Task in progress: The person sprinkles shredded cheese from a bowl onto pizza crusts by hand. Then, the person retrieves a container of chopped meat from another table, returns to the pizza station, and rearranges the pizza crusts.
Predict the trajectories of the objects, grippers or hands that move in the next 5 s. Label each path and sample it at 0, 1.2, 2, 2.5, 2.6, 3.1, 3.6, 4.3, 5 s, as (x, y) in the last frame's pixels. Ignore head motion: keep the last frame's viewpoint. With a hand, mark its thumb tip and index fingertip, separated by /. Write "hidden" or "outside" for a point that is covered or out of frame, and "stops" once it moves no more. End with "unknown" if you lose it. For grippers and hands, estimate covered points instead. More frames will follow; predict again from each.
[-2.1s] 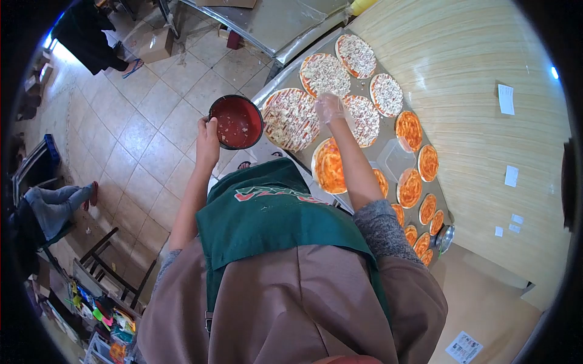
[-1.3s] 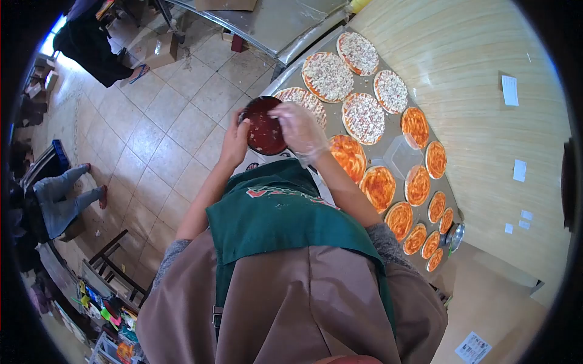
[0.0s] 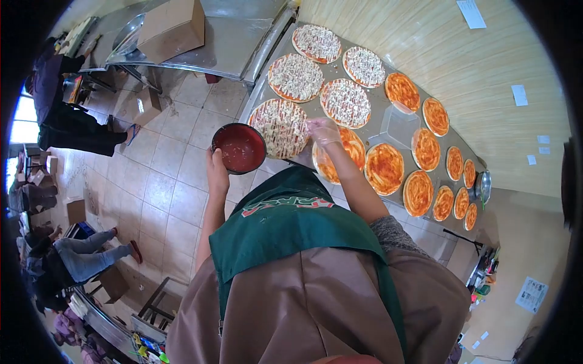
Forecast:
red and black bowl: (239, 148) (265, 146) (438, 226) (455, 261) (454, 258) (478, 283) (474, 284) (474, 276) (477, 305)
clear plastic container: (400, 126) (399, 123) (419, 272) (400, 357) (403, 357) (431, 363) (439, 349) (443, 357) outside
left hand: (215, 149)/(219, 145) (243, 143)/(246, 137) (446, 213)/(442, 211) (469, 258)/(467, 242) (469, 253)/(466, 241) (487, 278)/(490, 269) (482, 281)/(478, 276) (478, 274)/(476, 270) (479, 307)/(479, 302)
right hand: (305, 125)/(306, 124) (405, 149)/(407, 148) (412, 289)/(413, 283) (398, 361)/outside (402, 363)/outside (433, 361)/outside (441, 355)/(434, 352) (445, 362)/(440, 361) outside

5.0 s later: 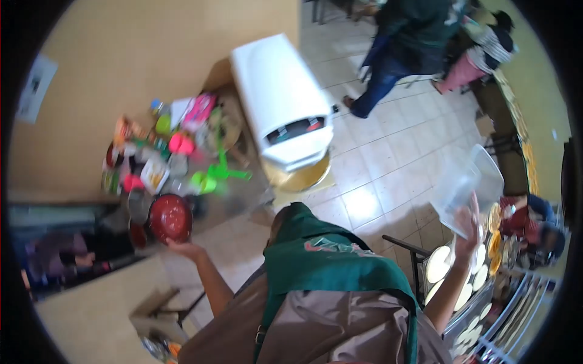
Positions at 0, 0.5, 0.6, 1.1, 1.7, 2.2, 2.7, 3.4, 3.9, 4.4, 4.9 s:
red and black bowl: (170, 219) (326, 74) (359, 62) (316, 76) (334, 65) (362, 44) (333, 29) outside outside outside outside
clear plastic container: (468, 192) (443, 83) (442, 81) (441, 85) (430, 84) (409, 56) (371, 67) outside outside outside outside
left hand: (166, 239)/(163, 229) (291, 64)/(297, 63) (332, 47)/(337, 50) (296, 63)/(297, 68) (323, 56)/(320, 65) (352, 35)/(346, 40) (318, 26)/(322, 31) outside/(292, 1) outside outside outside
right hand: (477, 218)/(473, 195) (456, 112)/(440, 109) (457, 110)/(444, 111) (448, 107)/(441, 108) (438, 101)/(432, 98) (414, 68)/(407, 66) (351, 58)/(349, 60) outside outside outside outside

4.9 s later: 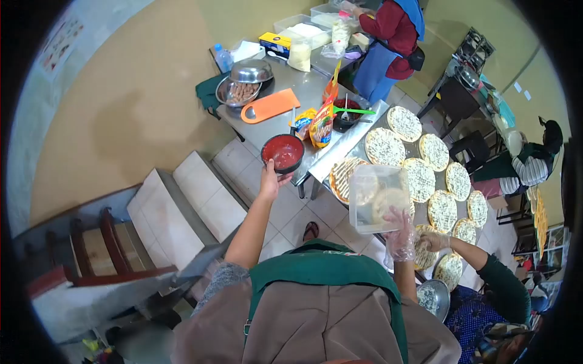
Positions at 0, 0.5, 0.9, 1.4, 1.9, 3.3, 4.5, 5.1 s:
red and black bowl: (282, 154) (298, 98) (306, 90) hidden hidden hidden hidden hidden
clear plastic container: (380, 198) (396, 214) (335, 350) outside outside outside stops
left hand: (271, 159)/(279, 161) (299, 99)/(302, 101) (339, 106)/(342, 109) (395, 167)/(396, 169) (429, 248)/(429, 248) (348, 257)/(347, 254) (311, 248)/(314, 245) (307, 214)/(309, 213)
right hand: (407, 210)/(391, 208) (413, 238)/(407, 230) outside/(322, 355) outside outside outside (226, 258)/(229, 258) (243, 255)/(249, 250)

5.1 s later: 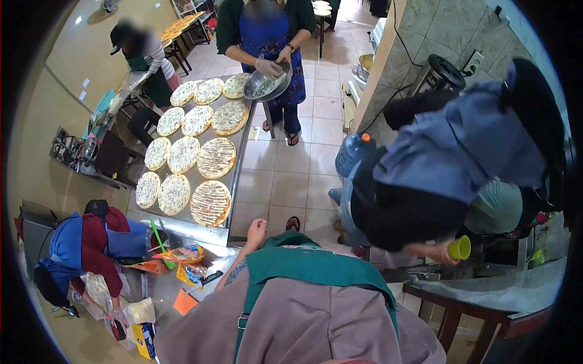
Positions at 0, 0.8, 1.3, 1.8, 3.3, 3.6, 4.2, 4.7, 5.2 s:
left hand: (264, 221)/(263, 221) (280, 137)/(288, 141) (279, 140)/(281, 147) (297, 143)/(290, 136) (378, 88)/(387, 79) (376, 84)/(379, 80) (375, 78)/(377, 85) (372, 83)/(372, 87) (377, 72)/(383, 81)
right hand: (329, 234)/(323, 235) (328, 182)/(323, 187) (350, 164)/(348, 170) (368, 144)/(365, 148) (397, 85)/(405, 98) (387, 74)/(394, 81) (383, 77)/(390, 84) (376, 76)/(386, 81) (402, 82)/(406, 85)

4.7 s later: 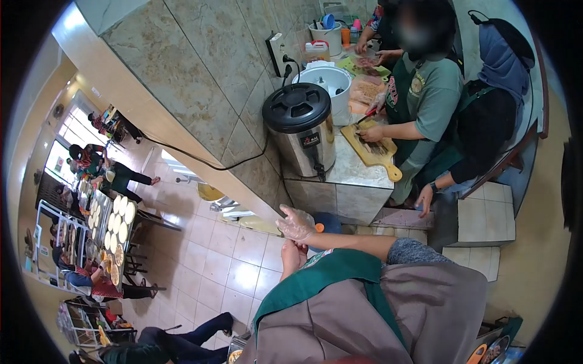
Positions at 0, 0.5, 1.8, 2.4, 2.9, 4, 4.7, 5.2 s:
clear plastic container: (367, 62) (367, 62) (337, 118) (172, 249) (128, 237) (115, 172) (125, 136) (129, 119)
left hand: (289, 233)/(296, 234) (289, 231)/(299, 222) (274, 232)/(280, 227) (198, 267)/(196, 266) (145, 248)/(144, 248) (119, 181)/(120, 180) (124, 141)/(127, 143) (128, 123)/(131, 124)
right hand: (279, 223)/(285, 207) (296, 184)/(295, 177) (374, 124)/(358, 114) (205, 237)/(198, 233) (145, 241)/(138, 240) (120, 174)/(119, 174) (124, 130)/(124, 130) (134, 116)/(136, 116)

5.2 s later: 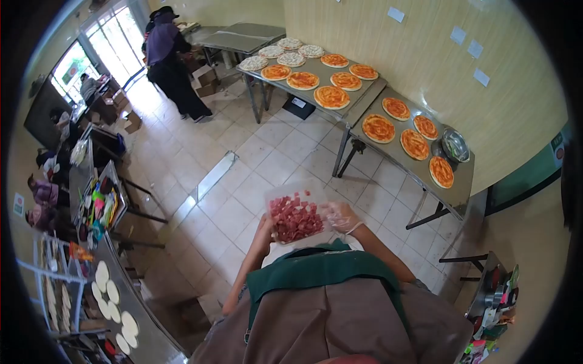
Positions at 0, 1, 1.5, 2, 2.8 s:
clear plastic container: (297, 215) (319, 60) stops
left hand: (275, 216)/(277, 211) (245, 85)/(249, 93) (240, 61)/(243, 70) (234, 60)/(244, 67) (265, 52)/(268, 57)
right hand: (325, 214)/(322, 208) (326, 64)/(326, 69) (325, 69)/(325, 72) (322, 54)/(331, 57) (302, 52)/(303, 61)

